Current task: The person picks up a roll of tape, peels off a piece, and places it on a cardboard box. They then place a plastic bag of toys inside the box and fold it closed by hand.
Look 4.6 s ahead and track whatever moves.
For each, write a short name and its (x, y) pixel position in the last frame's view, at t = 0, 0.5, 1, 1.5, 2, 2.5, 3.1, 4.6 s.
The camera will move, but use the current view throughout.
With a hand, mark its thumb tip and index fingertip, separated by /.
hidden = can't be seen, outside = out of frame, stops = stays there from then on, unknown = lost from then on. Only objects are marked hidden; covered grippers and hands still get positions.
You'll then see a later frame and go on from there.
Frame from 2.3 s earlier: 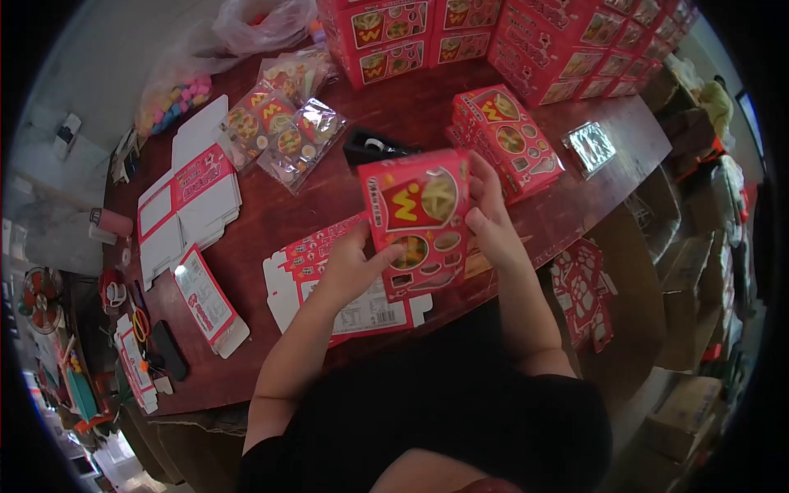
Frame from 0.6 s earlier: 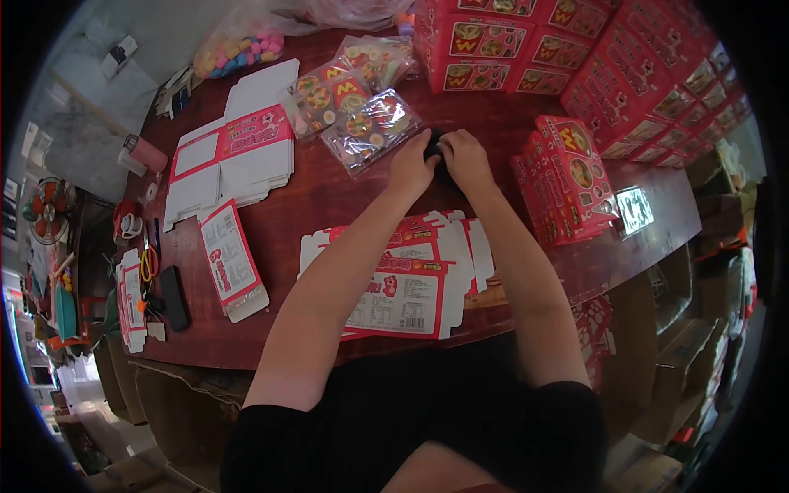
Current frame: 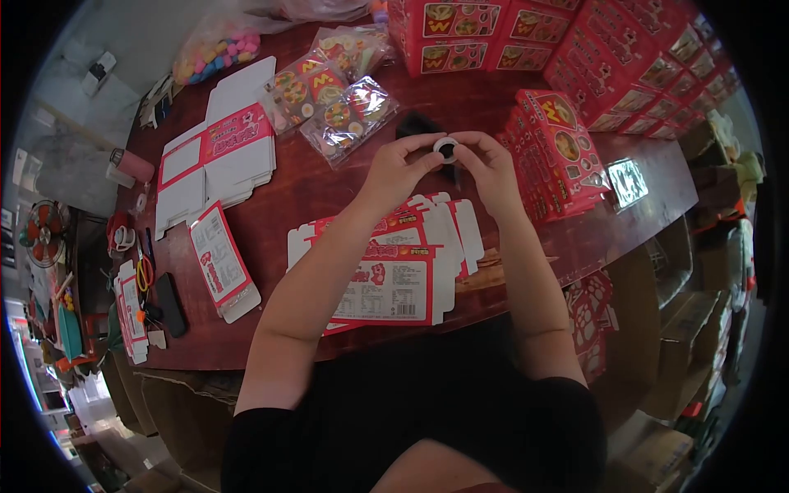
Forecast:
empty white tape core: (445, 149) (457, 236) (719, 283) hidden hidden hidden hidden hidden
black tape dispenser spool: (446, 152) (433, 225) (435, 235) (424, 257) hidden hidden hidden hidden
roll of clear tape: (141, 202) (141, 202) (141, 202) (141, 202) (141, 202) (141, 202) (135, 198) (529, 292)
left hand: (441, 157)/(442, 133) (430, 225)/(430, 215) (437, 234)/(437, 226) (418, 252)/(431, 245) (256, 269)/(263, 264) (141, 207)/(129, 206) (138, 201)/(135, 202) (512, 273)/(509, 267)
right hand: (458, 148)/(452, 139) (457, 238)/(460, 227) (700, 282)/(706, 283) (637, 278)/(645, 273) (411, 288)/(398, 286) (367, 263)/(352, 259) (338, 245)/(317, 234) (557, 349)/(570, 340)

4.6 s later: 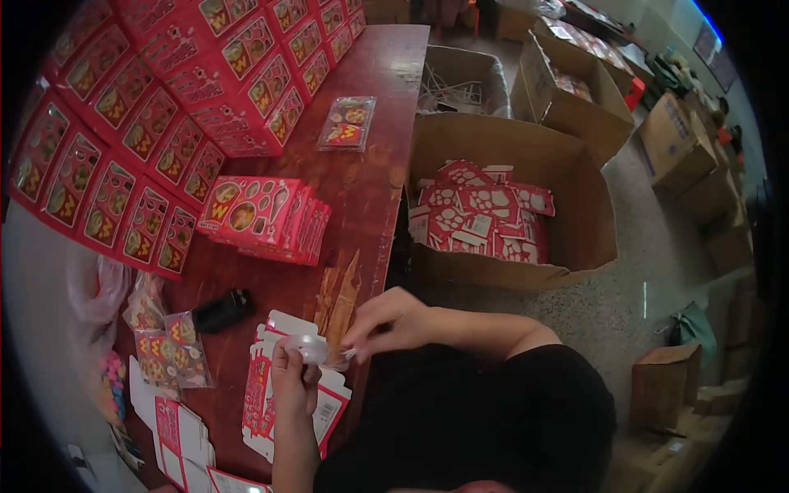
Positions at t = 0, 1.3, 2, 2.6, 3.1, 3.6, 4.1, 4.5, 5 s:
roll of clear tape: (306, 349) (378, 213) (408, 253) (394, 337) (385, 338) (381, 334) (378, 343) (372, 349) (368, 352)
clear plastic wrapper scrap: (339, 357) (473, 85) hidden hidden hidden hidden hidden hidden hidden
left hand: (293, 347)/(295, 341) (377, 216)/(366, 219) (397, 238)/(392, 244) unknown
right hand: (364, 356)/(351, 348) (471, 72)/(476, 75) (411, 263)/(401, 230) (396, 357)/(382, 315) (387, 360)/(374, 317) (383, 355)/(369, 313) (382, 365)/(366, 326) (376, 371)/(359, 337) (371, 366)/(357, 340)

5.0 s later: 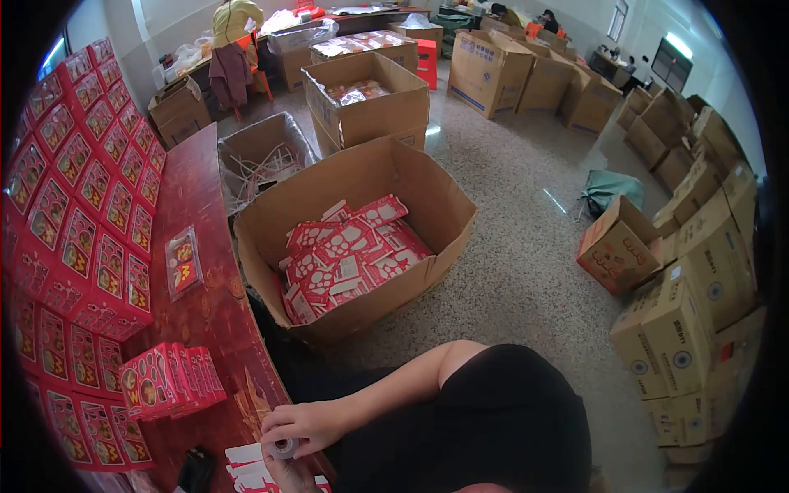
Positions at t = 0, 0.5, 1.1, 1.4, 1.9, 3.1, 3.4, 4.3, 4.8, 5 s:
right hand: (299, 454)/(267, 443) (298, 452)/(266, 439) (276, 439)/(272, 433) (276, 437)/(272, 434) (273, 438)/(273, 436) (270, 435)/(270, 431) (277, 438)/(273, 433) stops

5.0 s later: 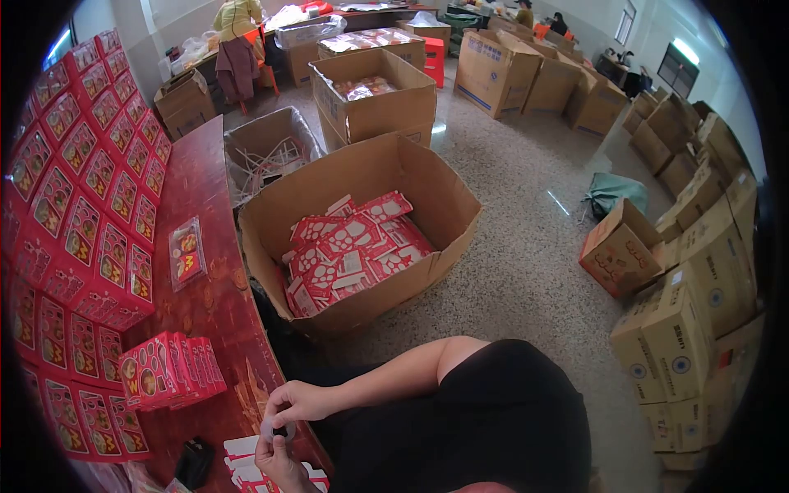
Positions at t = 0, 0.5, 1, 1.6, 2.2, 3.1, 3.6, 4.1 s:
black tape dispenser spool: (280, 430) (275, 431) (270, 427) (265, 435) (248, 474) outside outside outside
roll of clear tape: (279, 429) (271, 430) (266, 426) (266, 436) (250, 473) outside outside outside
right hand: (278, 426)/(274, 424) (283, 437)/(266, 426) (276, 430)/(251, 410) (277, 434)/(260, 425) (267, 477)/(231, 463) outside outside outside

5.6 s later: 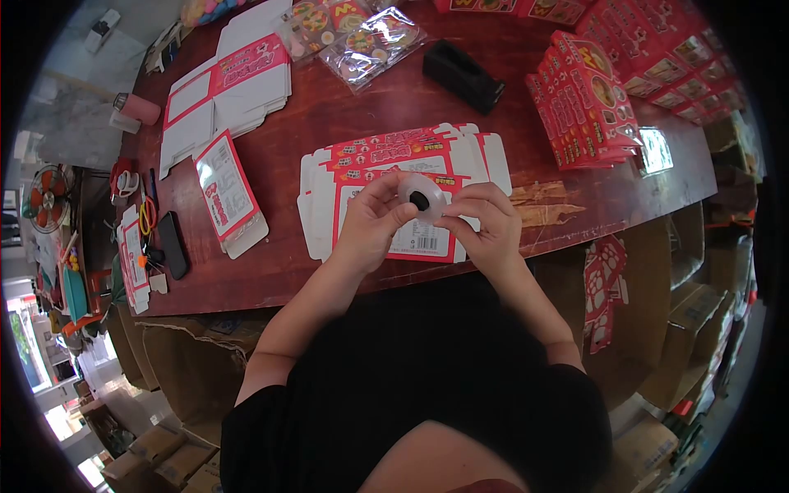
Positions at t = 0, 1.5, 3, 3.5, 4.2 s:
left hand: (415, 207)/(410, 174) (413, 205)/(418, 178) (413, 202)/(417, 177) (410, 193)/(428, 187) (421, 214)/(423, 180)
right hand: (438, 224)/(449, 205) (437, 227)/(448, 209) (439, 222)/(448, 204) (430, 222)/(451, 185) (433, 247)/(443, 194)

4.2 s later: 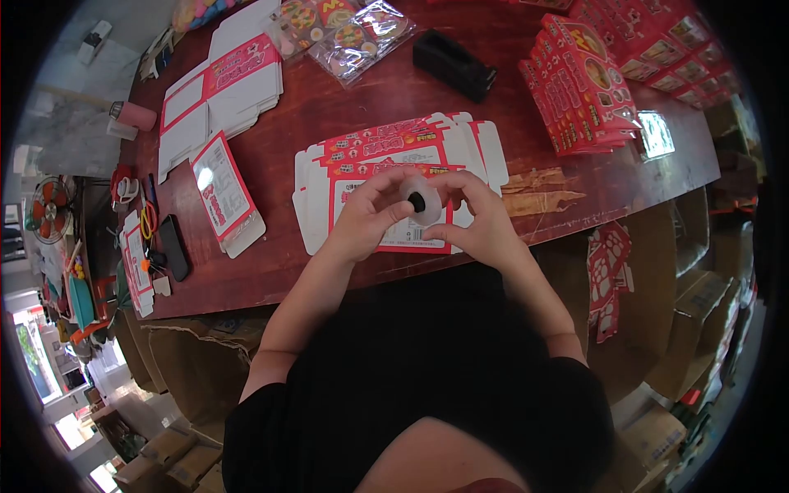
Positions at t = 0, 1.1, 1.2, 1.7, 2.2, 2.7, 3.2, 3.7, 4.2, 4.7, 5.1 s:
black tape dispenser spool: (417, 202) (417, 203) (417, 203) (417, 198) (416, 196) (417, 196) (420, 212) (429, 245) (424, 222) (418, 214) (415, 205)
roll of clear tape: (420, 201) (419, 201) (419, 201) (421, 197) (420, 194) (421, 194) (422, 210) (430, 242) (425, 220) (420, 213) (418, 204)
right hand: (425, 238)/(433, 183) (426, 235)/(440, 195) (427, 235)/(440, 196) (429, 229)/(442, 199) (429, 225)/(442, 200) (430, 222)/(443, 201) (432, 238)/(433, 192) (444, 274)/(438, 222) (438, 254)/(447, 208) (434, 243)/(448, 208) (433, 232)/(450, 204)

